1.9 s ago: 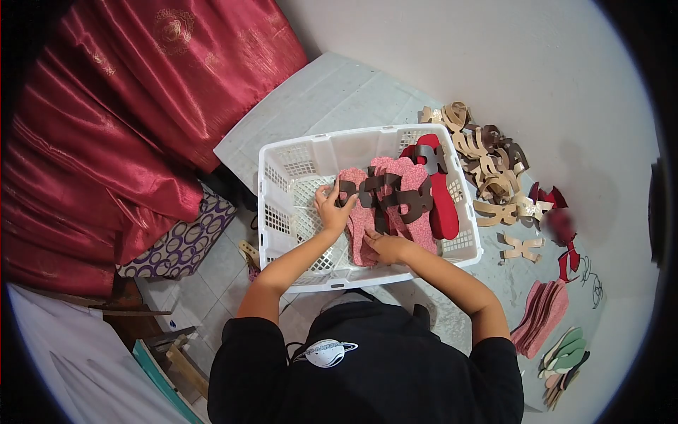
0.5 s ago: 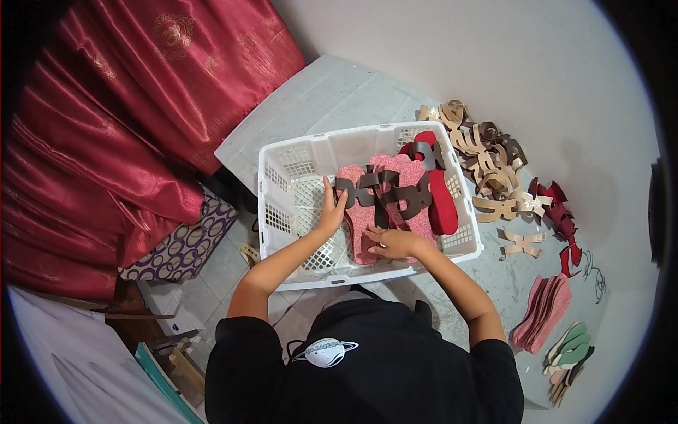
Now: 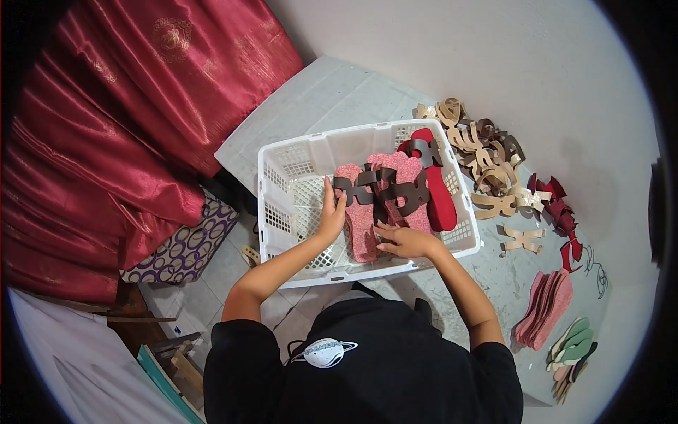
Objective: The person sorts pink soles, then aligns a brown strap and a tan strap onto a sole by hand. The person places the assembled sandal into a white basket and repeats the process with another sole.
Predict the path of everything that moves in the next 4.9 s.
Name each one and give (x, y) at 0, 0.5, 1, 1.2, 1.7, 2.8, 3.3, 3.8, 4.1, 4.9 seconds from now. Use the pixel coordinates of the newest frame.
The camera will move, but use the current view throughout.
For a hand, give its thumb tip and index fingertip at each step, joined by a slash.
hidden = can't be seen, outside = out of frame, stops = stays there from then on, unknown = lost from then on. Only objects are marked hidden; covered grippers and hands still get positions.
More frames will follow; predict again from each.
pink speckled sole: (554, 310) (554, 310) (554, 310) (554, 310) (552, 313) (549, 294) (508, 276) (485, 282) stops
left hand: (345, 194)/(326, 177) (388, 214)/(386, 187) (498, 250)/(505, 234) (520, 276)/(528, 264) (537, 323)/(543, 304) (545, 302)/(545, 293) (512, 287)/(513, 280) (487, 291)/(486, 281) (486, 290)/(484, 273) (515, 171)/(510, 164)
right hand: (380, 249)/(376, 229) (419, 236)/(418, 233) (509, 258)/(507, 261) (531, 288)/(528, 287) (540, 337)/(550, 337) (533, 335)/(554, 335) (502, 321)/(520, 311) (493, 310)/(503, 300) (496, 306)/(504, 296) (528, 222)/(534, 212)

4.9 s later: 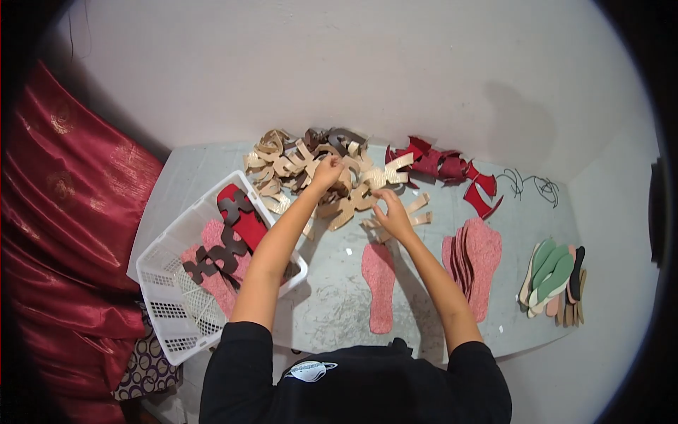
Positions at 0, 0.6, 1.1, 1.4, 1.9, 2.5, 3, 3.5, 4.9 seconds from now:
dark brown H-shaped strap: (345, 137) (345, 137) (348, 135) (345, 136) (336, 135) (378, 165) (402, 227) (393, 253) (378, 265)
left hand: (343, 163)/(339, 159) (344, 145)/(339, 142) (347, 144)/(340, 143) (347, 144)/(343, 144) (337, 130)/(331, 122) (362, 146)/(373, 130) (385, 212)/(394, 200) (369, 240)/(370, 229) (355, 258)/(349, 259)
right hand: (374, 207)/(375, 192) (379, 216)/(384, 201) (377, 214)/(380, 200) (374, 177)/(375, 166) (377, 186)/(375, 176) (429, 182)/(419, 174) (447, 229)/(426, 237) (426, 241)/(426, 241) (401, 253)/(410, 255)

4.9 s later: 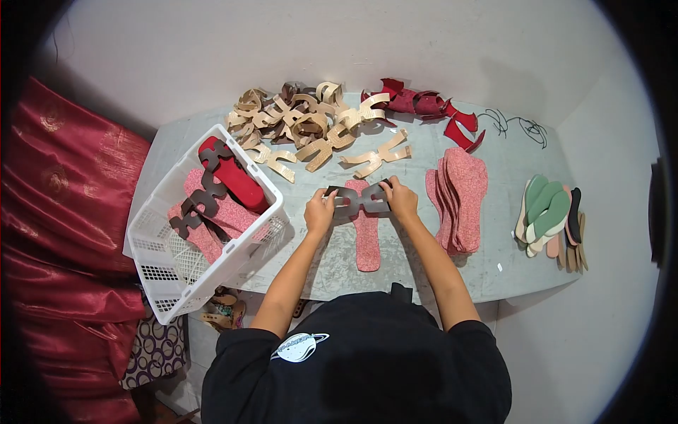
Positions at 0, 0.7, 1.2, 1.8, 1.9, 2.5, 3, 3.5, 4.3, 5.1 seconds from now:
left hand: (335, 192)/(329, 195) (335, 191)/(329, 192) (335, 192)/(329, 193) (337, 193)/(330, 194) (336, 194)/(330, 193) (335, 195)/(327, 190) (337, 197)/(343, 196) (336, 198)/(342, 195) (351, 199)/(353, 185) (362, 200)/(355, 179)
right hand: (381, 183)/(391, 186) (378, 184)/(388, 186) (379, 186)/(388, 189) (380, 188)/(389, 188) (380, 188)/(389, 188) (381, 189)/(391, 186) (378, 192)/(382, 187) (362, 207)/(362, 192) (362, 208)/(369, 194) (360, 209)/(371, 195)

